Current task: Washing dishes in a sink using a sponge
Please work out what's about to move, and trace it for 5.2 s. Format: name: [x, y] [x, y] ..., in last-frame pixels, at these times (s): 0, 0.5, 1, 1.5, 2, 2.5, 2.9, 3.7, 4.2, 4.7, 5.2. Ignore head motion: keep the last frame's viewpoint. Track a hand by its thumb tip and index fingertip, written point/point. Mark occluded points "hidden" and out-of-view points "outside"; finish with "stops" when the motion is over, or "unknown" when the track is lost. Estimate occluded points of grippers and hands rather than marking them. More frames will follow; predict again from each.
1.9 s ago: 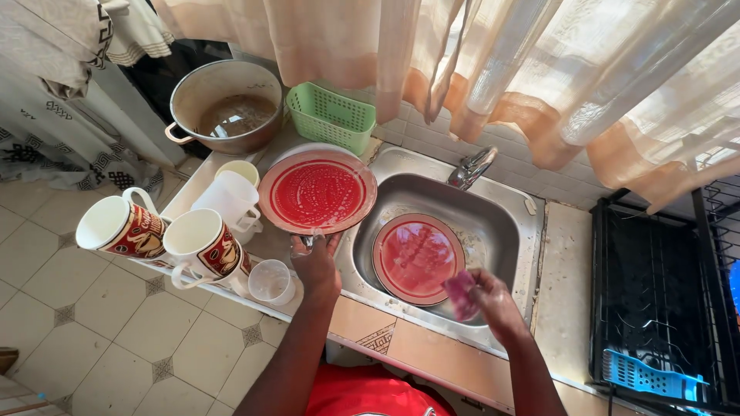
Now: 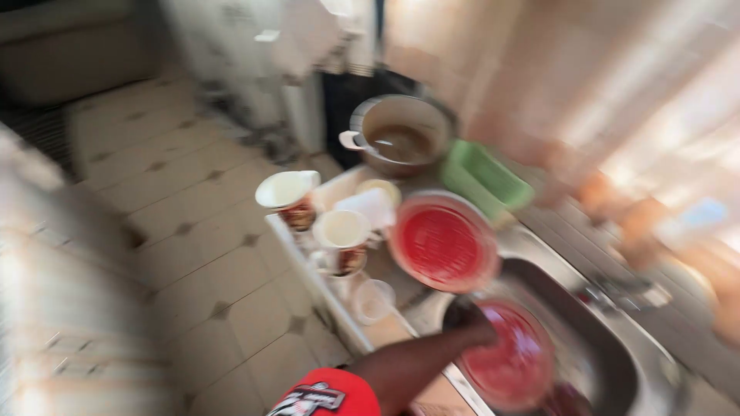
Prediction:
red plate with pink rim: [506, 354] [504, 344] [515, 343] [533, 343] [549, 340] [534, 348] [538, 358] [537, 343] [532, 346] [537, 345] [554, 365]
pink-purple sponge: [563, 400] [554, 396] [552, 401] [551, 404] [545, 409] [569, 405] outside [553, 333] [547, 321] [581, 377] [512, 299]
left hand: [493, 346]/[472, 308] [468, 302]/[458, 292] [479, 319]/[465, 294] [498, 318]/[494, 297] [538, 333]/[524, 303] [483, 342]/[488, 328] [483, 344]/[490, 330] [477, 335]/[481, 321] [474, 336]/[477, 323] [478, 342]/[484, 327] [482, 349]/[504, 327]
right hand: [541, 406]/[541, 403] [544, 383]/[535, 393] [544, 388]/[542, 396] [548, 388]/[547, 394] [541, 388]/[542, 392] [562, 397]/[562, 402] [696, 404]/[701, 398] [505, 370]/[508, 363] [536, 324]/[536, 316] [579, 384]/[574, 373] [512, 315]/[511, 307]

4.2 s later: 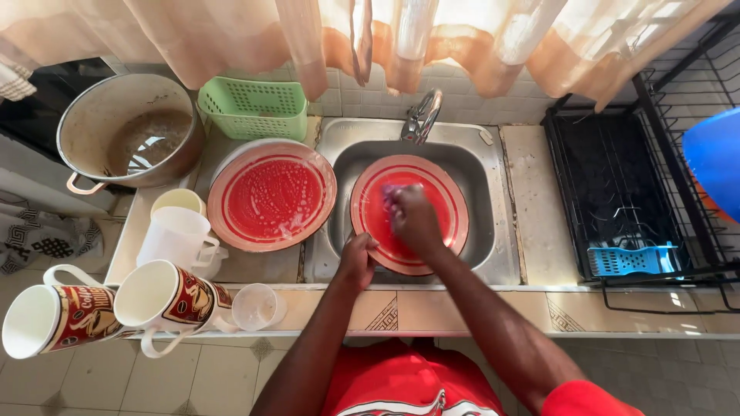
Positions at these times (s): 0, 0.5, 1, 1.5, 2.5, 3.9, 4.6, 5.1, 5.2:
red plate with pink rim: [408, 214] [409, 214] [424, 220] [417, 214] [413, 216] [427, 227] [434, 236] stops
pink-purple sponge: [395, 199] [443, 212] [359, 211] [448, 231] [427, 253] [388, 189] [393, 192] [390, 193] [383, 210]
left hand: [374, 242]/[370, 229] [378, 246]/[374, 230] [382, 250]/[383, 219] [377, 250]/[374, 218] [379, 254]/[379, 223] [387, 260]/[390, 229] [390, 263]/[395, 231] [392, 258]/[394, 226] [392, 256]/[392, 222]
right hand: [392, 205]/[388, 200] [446, 215]/[439, 211] [370, 220]/[365, 216] [454, 234]/[447, 237] [442, 281]/[430, 265] [396, 194]/[384, 195] [398, 201]/[389, 202] [396, 204]/[388, 205] [390, 213]/[384, 213]

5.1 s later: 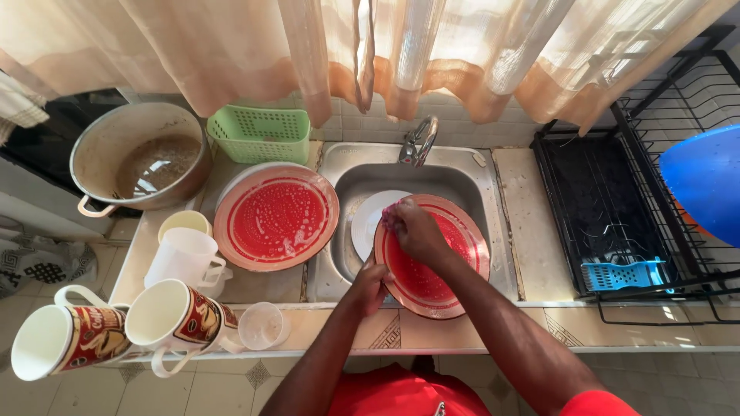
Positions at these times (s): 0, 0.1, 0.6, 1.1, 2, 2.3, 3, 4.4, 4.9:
red plate with pink rim: [431, 255] [432, 257] [428, 256] [413, 239] [420, 238] [412, 235] [430, 239] [417, 246] [406, 233]
pink-purple sponge: [391, 216] [384, 232] [380, 242] [423, 268] [404, 255] [463, 225] [488, 228] [440, 294] [442, 266]
left hand: [393, 279]/[394, 248] [393, 277]/[392, 244] [388, 278]/[388, 247] [377, 271]/[373, 242] [384, 269]/[377, 240] [382, 263]/[374, 238] [373, 243]/[388, 236] [382, 250]/[387, 244] [388, 256]/[377, 237]
right hand: [396, 227]/[389, 228] [391, 235]/[385, 235] [388, 251]/[384, 250] [432, 281]/[426, 280] [405, 264]/[405, 262] [451, 240]/[462, 235] [463, 220]/[476, 232] [429, 288]/[423, 282] [436, 252]/[428, 235]

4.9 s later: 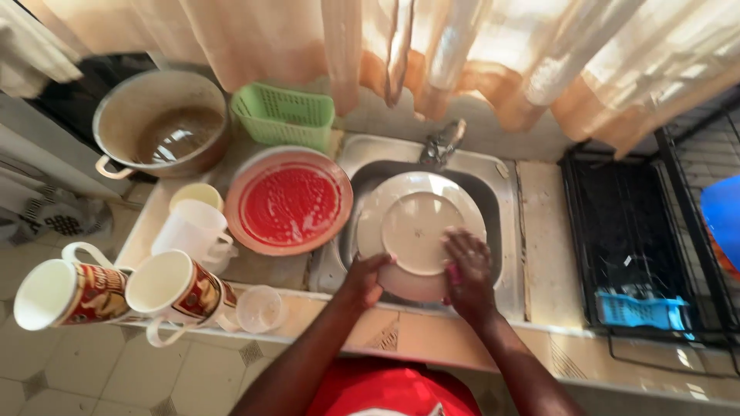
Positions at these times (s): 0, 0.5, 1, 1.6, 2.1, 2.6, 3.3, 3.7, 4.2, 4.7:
red plate with pink rim: [420, 235] [426, 251] [425, 254] [421, 252] [434, 260] [423, 247] [438, 259] [432, 270] [419, 244] [438, 243]
pink-purple sponge: [453, 274] [414, 193] [398, 203] [454, 226] [454, 211] [455, 199] [492, 248] [426, 209] [476, 250] [458, 281]
left hand: [398, 256]/[390, 235] [404, 262]/[397, 242] [399, 259]/[394, 242] [393, 253]/[384, 237] [399, 250]/[393, 238] [394, 254]/[383, 239] [394, 245]/[401, 242] [411, 267]/[397, 252] [392, 249]/[381, 237] [356, 234]/[392, 232]
right hand: [449, 259]/[443, 240] [403, 193]/[409, 197] [382, 203]/[388, 198] [441, 222]/[455, 204] [373, 249]/[374, 226] [445, 197]/[449, 199] [456, 230]/[476, 218] [406, 237]/[413, 204] [462, 237]/[473, 233] [502, 262]/[483, 251]

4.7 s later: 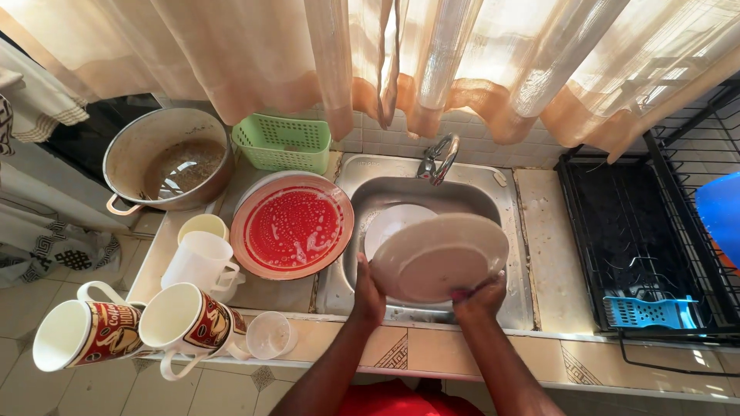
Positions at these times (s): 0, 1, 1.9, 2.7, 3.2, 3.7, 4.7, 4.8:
red plate with pink rim: [439, 258] [435, 266] [330, 252] [308, 232] [303, 228] stops
white plate: [394, 228] [394, 228] [394, 228] [394, 228] [394, 228] [394, 228] [411, 253] [411, 254]
pink-purple sponge: [462, 295] [485, 316] [401, 290] [366, 260] [363, 250] [409, 234] [456, 248] [456, 247]
left hand: [357, 255]/[392, 250] [371, 249]/[389, 243] [360, 251]/[385, 243] [369, 252]/[382, 250] [373, 258]/[382, 263] [365, 264]/[369, 268] [371, 261]/[373, 266] [370, 262]/[372, 266]
right hand: [504, 273]/[485, 263] [472, 312]/[479, 281] [387, 247]/[402, 246] [352, 220]/[354, 225] [348, 224]/[353, 221] [402, 225]/[402, 233] [445, 257]/[448, 255] [446, 256]/[450, 254]

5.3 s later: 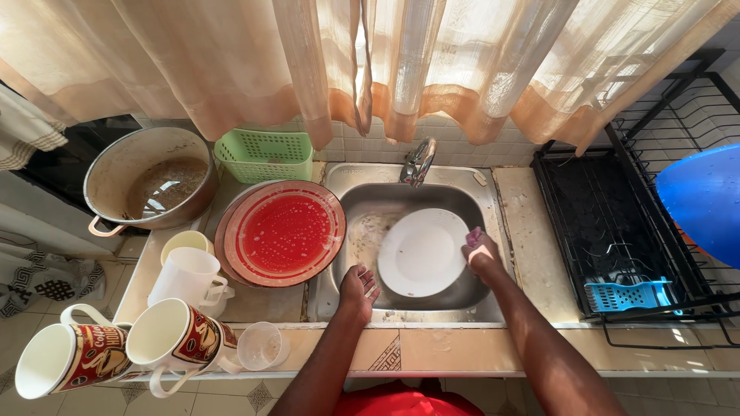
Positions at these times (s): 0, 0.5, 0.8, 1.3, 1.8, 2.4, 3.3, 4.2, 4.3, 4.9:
white plate: [423, 252] [449, 258] [424, 264] [416, 256] stops
pink-purple sponge: [474, 239] [517, 257] [495, 269] [492, 230] [420, 262] [388, 283] [448, 268] [428, 289] [456, 261] [367, 267]
left hand: [363, 265]/[366, 268] [386, 267]/[387, 264] [389, 278]/[390, 270] [390, 285]/[388, 271] [388, 287]/[386, 266] [384, 296]/[386, 270] [390, 292]/[384, 268] [384, 290]/[381, 267] [387, 292]/[385, 268] [382, 295]/[384, 272]
right hand: [466, 250]/[466, 244] [501, 268]/[507, 268] [479, 278]/[482, 273] [484, 239]/[490, 212] [421, 270]/[417, 265] [391, 293]/[386, 287] [448, 279]/[444, 272] [431, 298]/[425, 297] [454, 271]/[449, 266] [375, 277]/[373, 273]

